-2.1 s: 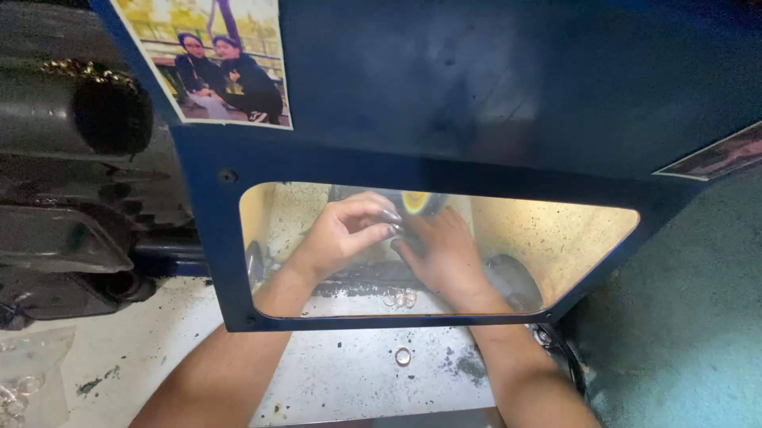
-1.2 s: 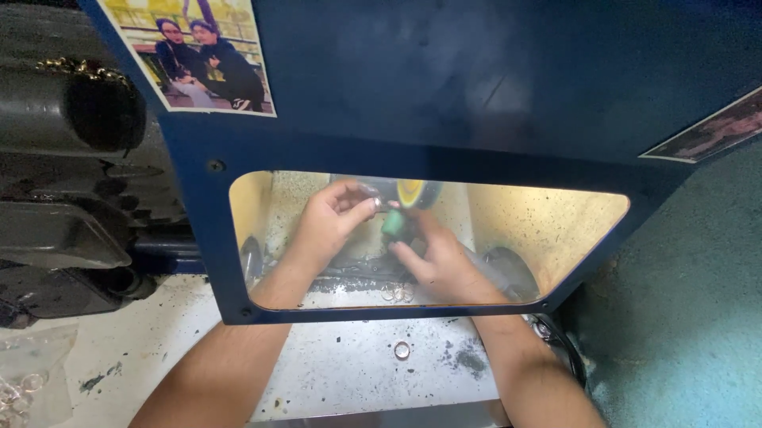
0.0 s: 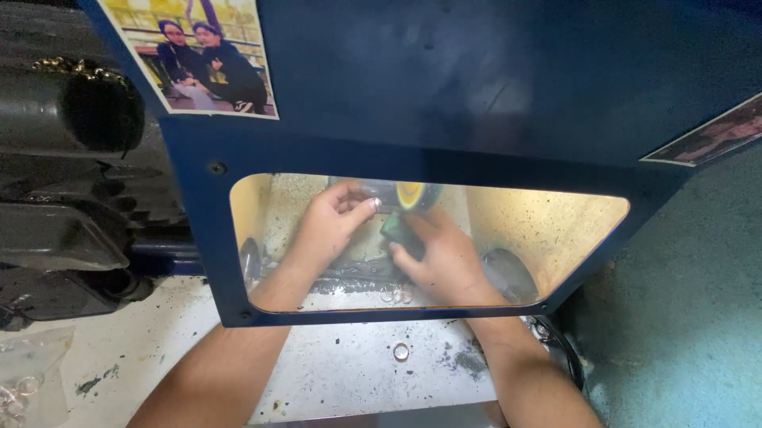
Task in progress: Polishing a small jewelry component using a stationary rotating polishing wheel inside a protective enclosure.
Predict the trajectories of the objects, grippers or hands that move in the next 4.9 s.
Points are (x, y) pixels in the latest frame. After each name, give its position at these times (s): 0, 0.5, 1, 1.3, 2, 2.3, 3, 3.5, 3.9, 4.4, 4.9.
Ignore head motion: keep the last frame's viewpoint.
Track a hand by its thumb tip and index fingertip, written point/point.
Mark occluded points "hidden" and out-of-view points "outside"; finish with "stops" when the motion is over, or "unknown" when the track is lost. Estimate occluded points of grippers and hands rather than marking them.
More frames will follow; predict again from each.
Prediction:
small silver ring: (377, 202) (398, 220) (402, 222) (403, 215) (403, 213) (409, 221) (410, 219) (409, 216) (405, 217) (407, 218) (414, 237)
left hand: (377, 205)/(373, 192) (396, 218)/(395, 219) (400, 217)/(400, 211) (399, 214)/(402, 210) (396, 209)/(402, 207) (402, 220)/(406, 216) (407, 217)/(418, 222) (404, 213)/(415, 218) (402, 214)/(412, 218) (403, 213)/(415, 217) (413, 241)/(414, 226)
right hand: (386, 241)/(397, 215) (399, 227)/(403, 220) (405, 222)/(408, 218) (406, 214)/(402, 212) (407, 211)/(403, 216) (408, 222)/(408, 226) (410, 225)/(417, 220) (410, 216)/(416, 219) (406, 218)/(411, 219) (406, 217)/(411, 218) (419, 238)/(423, 233)

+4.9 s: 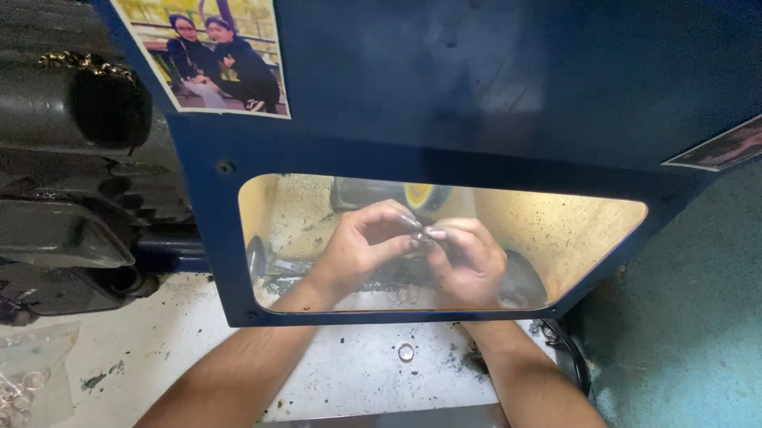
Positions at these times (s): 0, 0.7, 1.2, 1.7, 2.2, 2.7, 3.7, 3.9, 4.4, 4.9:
small silver ring: (420, 237) (409, 211) (422, 233) (416, 216) (411, 212) (420, 230) (407, 211) (409, 212) (421, 231) (411, 216)
left hand: (420, 241)/(421, 225) (401, 206)/(405, 203) (418, 233)/(420, 228) (409, 217)/(416, 217) (406, 208)/(410, 213) (418, 231)/(418, 226) (402, 210)/(403, 210) (402, 211)/(404, 211) (417, 234)/(419, 232) (416, 220)/(407, 226)
right hand: (425, 237)/(429, 232) (412, 212)/(407, 217) (428, 229)/(427, 224) (416, 219)/(413, 215) (417, 211)/(412, 211) (427, 228)/(431, 225) (406, 211)/(402, 217) (408, 212)/(406, 221) (416, 232)/(415, 225) (419, 215)/(401, 220)

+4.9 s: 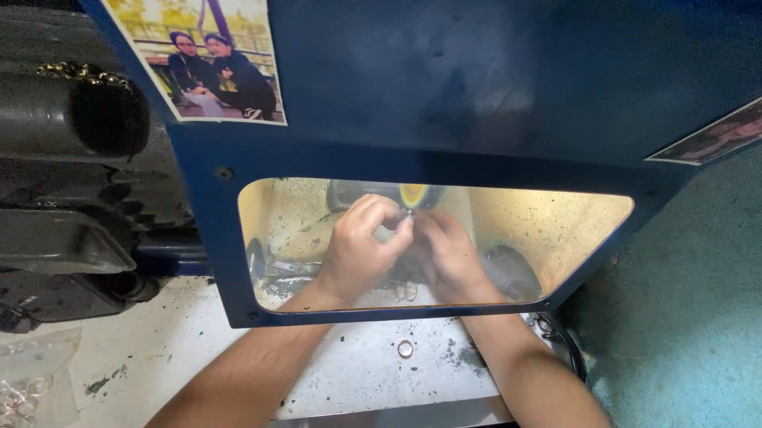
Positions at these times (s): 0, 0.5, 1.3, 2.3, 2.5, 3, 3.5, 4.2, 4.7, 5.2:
small silver ring: (408, 214) (411, 213) (423, 234) (408, 215) (408, 214) (417, 224) (415, 235) stops
left hand: (412, 218)/(404, 224) (410, 213)/(404, 223) (431, 241)/(421, 241) (407, 211)/(416, 211) (407, 210)/(414, 211) (411, 218)/(421, 219) (410, 225)/(418, 222) stops
right hand: (416, 213)/(398, 219) (417, 209)/(398, 219) (426, 231)/(421, 221) (408, 216)/(408, 220) (407, 215)/(407, 220) (415, 231)/(418, 227) (411, 239)/(417, 235) stops

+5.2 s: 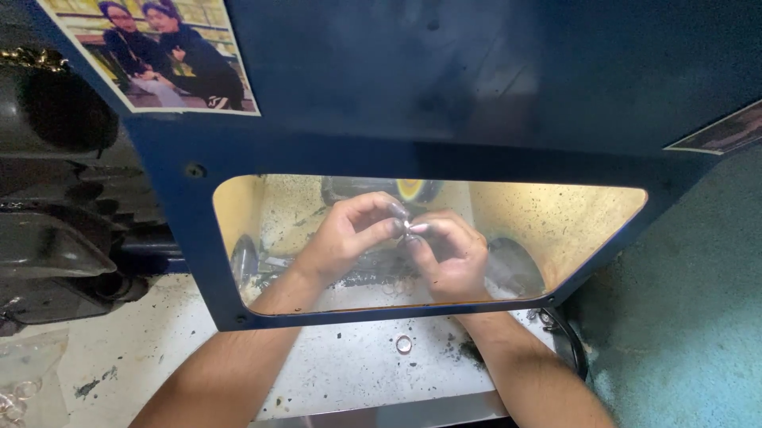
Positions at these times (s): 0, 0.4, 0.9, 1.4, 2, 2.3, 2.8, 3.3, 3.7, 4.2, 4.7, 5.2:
small silver ring: (406, 229) (406, 216) (403, 207) (404, 207) (403, 206) (402, 207) (404, 212) (410, 233) (407, 232) (408, 211) (402, 201) (414, 224)
left hand: (401, 218)/(409, 216) (404, 211)/(412, 217) (400, 204)/(412, 204) (401, 205)/(413, 205) (398, 202)/(411, 205) (399, 202)/(411, 206) (403, 208)/(412, 215) (408, 233)/(411, 220) (404, 232)/(408, 220) (403, 213)/(406, 209) (396, 205)/(399, 202) (408, 222)/(407, 219)
right hand: (412, 234)/(411, 227) (406, 227)/(412, 216) (404, 211)/(409, 209) (402, 209)/(412, 208) (400, 207)/(408, 206) (398, 210)/(404, 209) (402, 216)/(411, 212) (412, 233)/(418, 230) (414, 231)/(417, 227) (406, 214)/(408, 210) (401, 201)/(401, 213) (418, 223)/(424, 219)

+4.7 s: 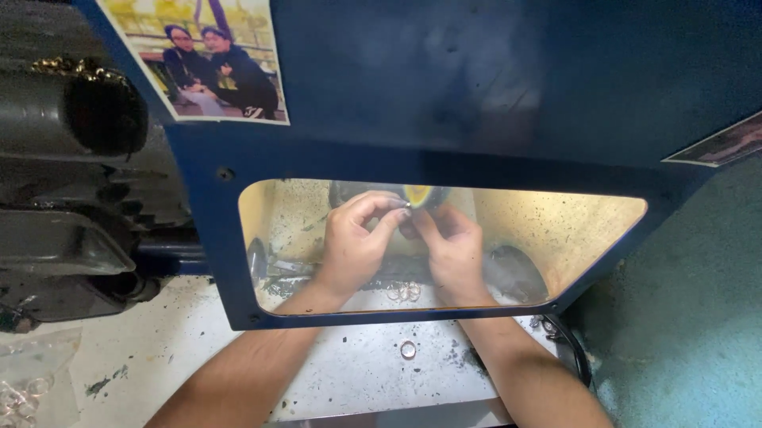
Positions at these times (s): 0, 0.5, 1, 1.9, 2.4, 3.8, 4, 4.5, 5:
small silver ring: (408, 207) (421, 228) (413, 217) (407, 209) (423, 231) (414, 216) stops
left hand: (403, 210)/(406, 207) (414, 226)/(414, 224) (407, 219)/(411, 214) (402, 206)/(408, 203) (417, 230)/(418, 224) (410, 214)/(420, 216) stops
right hand: (408, 207)/(407, 219) (424, 228)/(430, 224) (415, 219)/(420, 211) (411, 208)/(408, 217) (425, 228)/(426, 223) (414, 217)/(421, 215) (412, 216)/(421, 218) (412, 216)/(421, 220) (408, 219)/(414, 220)

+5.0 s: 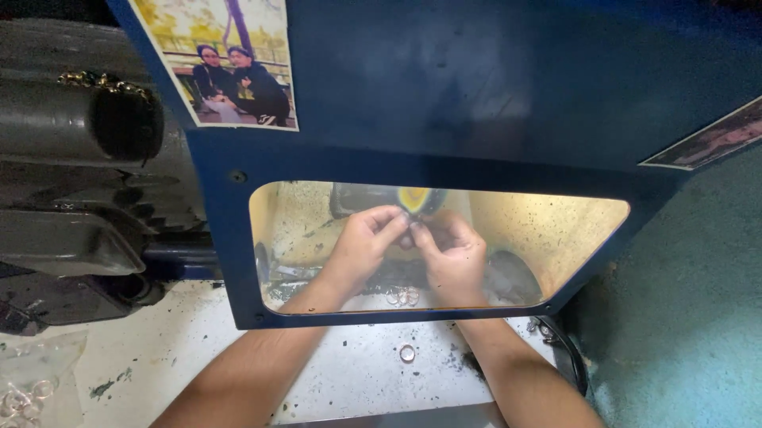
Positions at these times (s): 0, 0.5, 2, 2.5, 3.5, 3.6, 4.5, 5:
small silver ring: (412, 220) (408, 217) (389, 212) (381, 204) (377, 202) (378, 201) (407, 219) (407, 216)
green polishing compound bar: hidden hidden (409, 229) (393, 238) (421, 232) (431, 229) hidden hidden
left hand: (409, 218)/(419, 220) (408, 217)/(416, 219) (384, 212)/(389, 204) (377, 202)/(380, 188) (376, 201)/(375, 187) (376, 201)/(375, 189) (404, 220)/(404, 216) (402, 214)/(404, 211)
right hand: (405, 223)/(410, 225) (406, 218)/(411, 221) (394, 230)/(405, 217) (400, 246)/(387, 216) (419, 224)/(411, 208) (431, 218)/(424, 204) (407, 226)/(411, 222) (406, 214)/(405, 212)

